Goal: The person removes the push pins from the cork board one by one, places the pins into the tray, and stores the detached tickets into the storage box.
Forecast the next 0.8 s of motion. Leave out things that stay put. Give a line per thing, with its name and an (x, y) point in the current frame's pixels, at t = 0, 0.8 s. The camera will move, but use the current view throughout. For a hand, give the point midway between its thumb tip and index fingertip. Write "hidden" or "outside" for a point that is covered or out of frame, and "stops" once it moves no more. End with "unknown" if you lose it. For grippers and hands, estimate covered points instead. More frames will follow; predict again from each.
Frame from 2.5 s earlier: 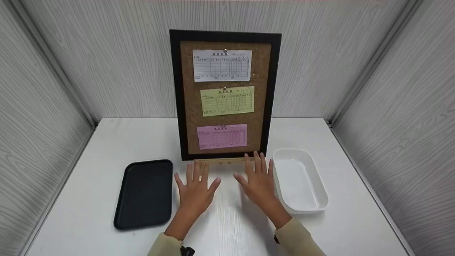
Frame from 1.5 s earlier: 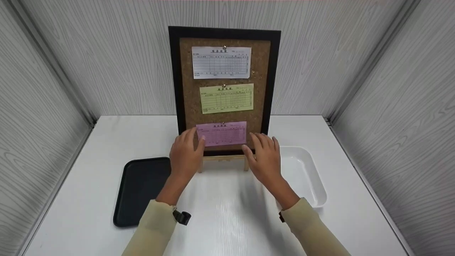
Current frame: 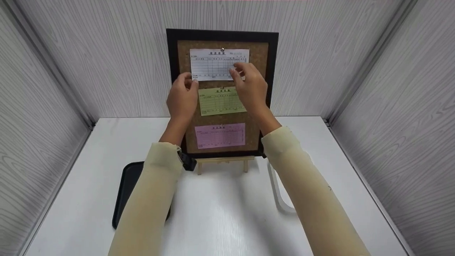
left hand: (191, 74) (197, 57)
right hand: (228, 65) (240, 53)

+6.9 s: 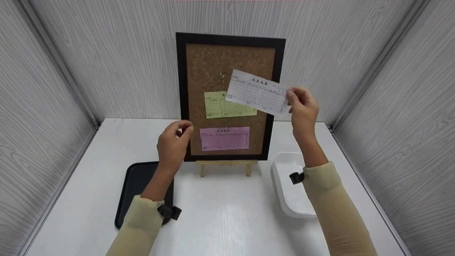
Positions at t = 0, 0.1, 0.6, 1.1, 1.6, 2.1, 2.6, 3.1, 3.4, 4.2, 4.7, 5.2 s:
white paper ticket: hidden (266, 99) (294, 143) (304, 164) (307, 174) (300, 179) (297, 183) (298, 188) (292, 186) (292, 186) (292, 186) hidden
small metal push pin: hidden (187, 134) (168, 165) (159, 183) (156, 192) (158, 195) (158, 195) (159, 195) (158, 198) hidden hidden hidden

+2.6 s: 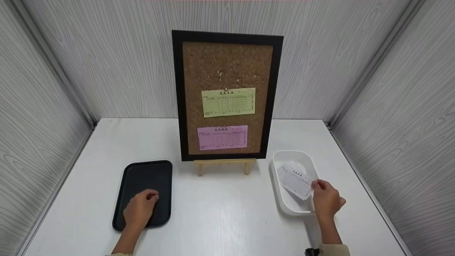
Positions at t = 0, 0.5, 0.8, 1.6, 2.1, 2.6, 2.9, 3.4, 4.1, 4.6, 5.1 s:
left hand: (155, 191) (155, 189) (155, 184) (176, 148) (192, 123) (217, 98) (221, 90) (224, 86) stops
right hand: (313, 177) (319, 179) (318, 174) (290, 143) (272, 121) (260, 104) (256, 97) (252, 91) stops

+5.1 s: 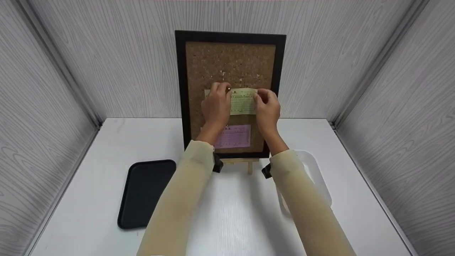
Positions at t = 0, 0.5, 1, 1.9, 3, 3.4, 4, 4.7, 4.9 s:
yellow-green paper ticket: (235, 102) (235, 102) (235, 102) (234, 102) (234, 104) (238, 108) (251, 114) (276, 140) (285, 151)
small metal push pin: (229, 89) (230, 90) (230, 91) (229, 91) (231, 99) (228, 110) (219, 132) (194, 161) (186, 169)
left hand: (229, 86) (229, 86) (228, 87) (228, 87) (228, 95) (226, 107) (216, 129) (191, 157) (183, 164)
right hand: (253, 89) (253, 91) (252, 91) (253, 89) (254, 92) (261, 99) (275, 107) (300, 138) (308, 148)

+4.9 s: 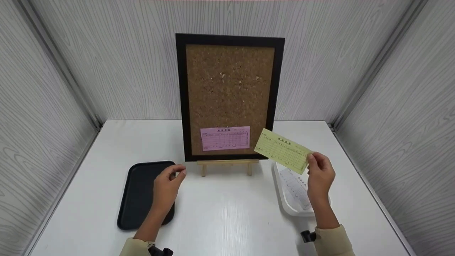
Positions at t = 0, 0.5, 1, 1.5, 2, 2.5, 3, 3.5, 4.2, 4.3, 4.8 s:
yellow-green paper ticket: (284, 151) (300, 163) (307, 172) (301, 175) (299, 182) (301, 185) stops
small metal push pin: (186, 170) (173, 182) (159, 191) (157, 193) (154, 196) (153, 197) hidden hidden (153, 197) stops
left hand: (183, 165) (169, 178) (156, 185) (155, 188) (151, 192) (151, 192) (155, 183) (170, 167) (195, 149) (197, 146) (208, 134)
right hand: (306, 149) (320, 166) (327, 175) (321, 174) (316, 176) (319, 178) (313, 170) (296, 160) (272, 150) (270, 148) (258, 138)

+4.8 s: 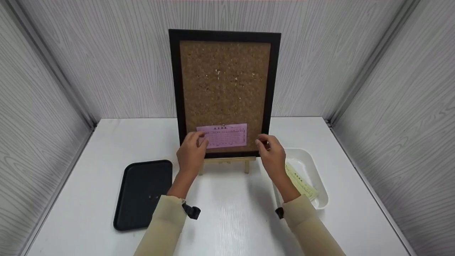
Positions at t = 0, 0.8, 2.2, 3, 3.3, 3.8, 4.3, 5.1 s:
small metal push pin: (223, 125) (223, 125) (224, 126) (224, 126) (224, 126) (225, 126) (224, 128) (216, 135)
left hand: (205, 133) (220, 123) (221, 123) (222, 123) (222, 123) (222, 123) (222, 125) (214, 132)
right hand: (254, 135) (239, 125) (236, 124) (242, 127) stops

